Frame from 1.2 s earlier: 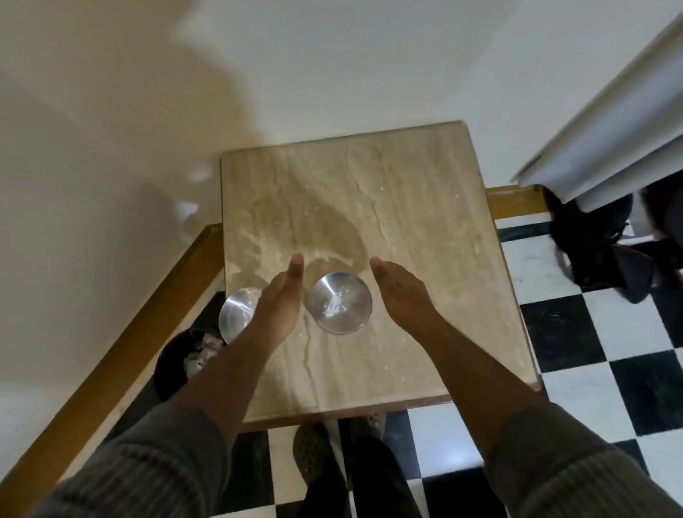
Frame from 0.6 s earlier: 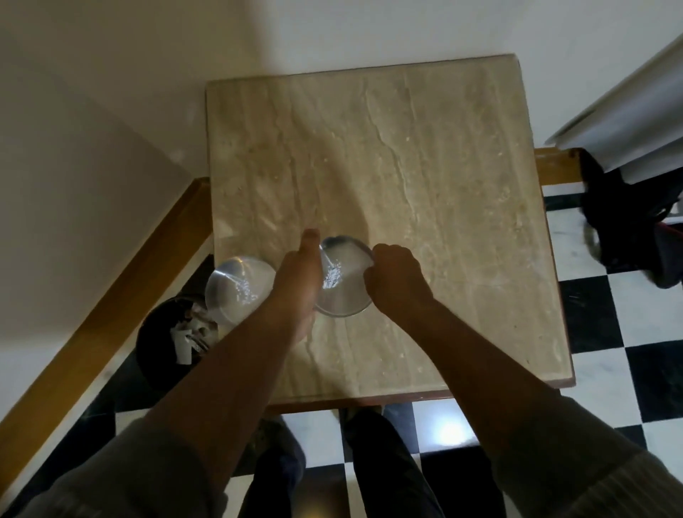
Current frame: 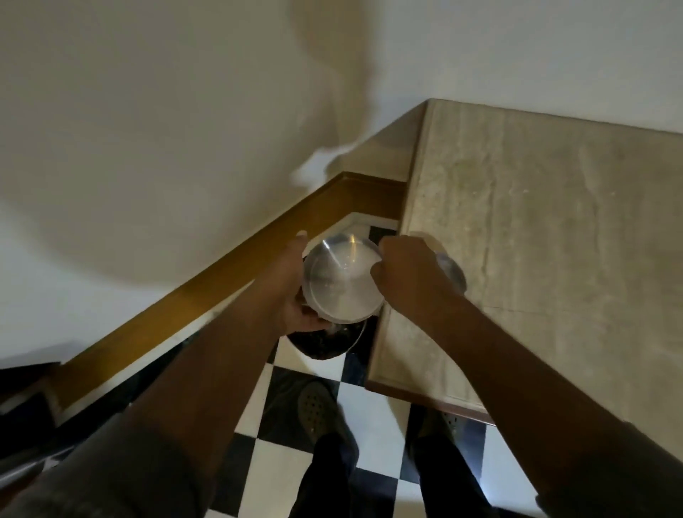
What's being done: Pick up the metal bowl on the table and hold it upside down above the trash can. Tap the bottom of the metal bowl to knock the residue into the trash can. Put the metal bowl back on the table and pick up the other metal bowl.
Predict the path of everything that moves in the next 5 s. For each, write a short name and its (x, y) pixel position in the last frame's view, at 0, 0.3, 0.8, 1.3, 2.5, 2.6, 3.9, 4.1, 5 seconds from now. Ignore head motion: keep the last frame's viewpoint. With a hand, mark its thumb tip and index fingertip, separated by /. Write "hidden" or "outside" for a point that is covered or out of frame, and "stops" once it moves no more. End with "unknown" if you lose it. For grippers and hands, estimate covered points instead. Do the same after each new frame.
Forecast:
round steel bowl: (343, 279) (296, 296) (302, 295) (321, 302) (327, 305) (325, 308) (376, 289) (448, 285) (523, 313)
left hand: (313, 238)/(322, 266) (270, 266)/(298, 307) (300, 276)/(316, 289) (320, 336)/(314, 270) (321, 335)/(317, 275) (321, 339)/(314, 281) (337, 255)/(348, 261) (420, 253)/(430, 257) (543, 285)/(541, 294)
right hand: (381, 255)/(383, 261) (319, 275)/(321, 276) (327, 281)/(321, 262) (332, 315)/(332, 283) (327, 379)/(319, 305) (310, 364)/(313, 290) (413, 282)/(405, 292) (493, 281)/(483, 295) (575, 311)/(572, 312)

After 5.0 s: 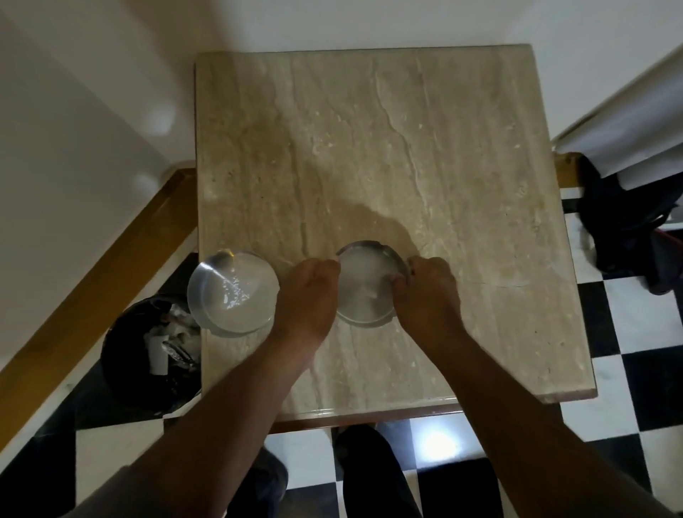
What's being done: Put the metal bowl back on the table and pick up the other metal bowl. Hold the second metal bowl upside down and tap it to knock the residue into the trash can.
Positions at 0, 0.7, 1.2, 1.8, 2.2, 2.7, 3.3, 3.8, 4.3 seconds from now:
round steel bowl: (234, 294) (231, 292) (89, 338) (91, 361) (123, 359) (137, 347) (131, 339) stops
left hand: (337, 257)/(348, 266) (181, 279)/(201, 279) (34, 328)/(98, 335) (30, 350)/(118, 341) (127, 382)/(147, 335) (146, 387)/(123, 310) (140, 374)/(114, 303) (140, 377)/(116, 307) (145, 373)/(114, 305)
right hand: (403, 270)/(405, 269) (270, 281)/(273, 278) (123, 329)/(114, 303) (135, 343)/(121, 326) (148, 361)/(130, 314) (125, 426)/(100, 336) (106, 437)/(113, 338) (112, 440)/(122, 341) (168, 385)/(132, 325)

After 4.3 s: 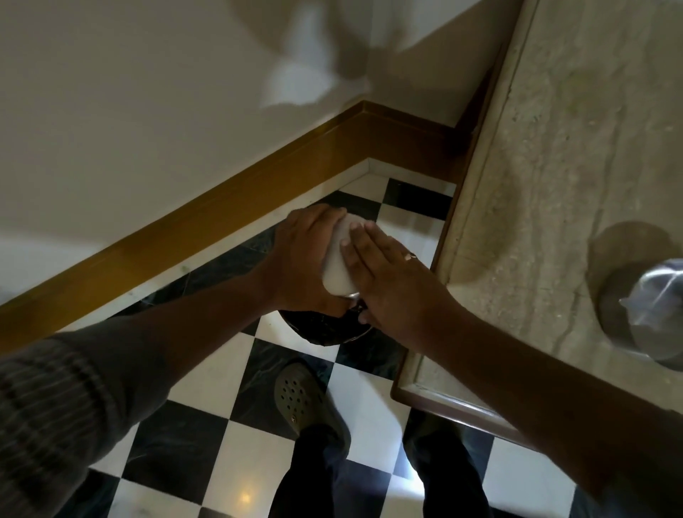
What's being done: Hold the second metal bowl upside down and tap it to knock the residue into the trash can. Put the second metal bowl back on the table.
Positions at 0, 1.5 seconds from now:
round steel bowl: (345, 256) (581, 289)
left hand: (356, 301)/(337, 215) (584, 226)/(579, 252)
right hand: (366, 323)/(356, 244) (584, 323)/(609, 287)

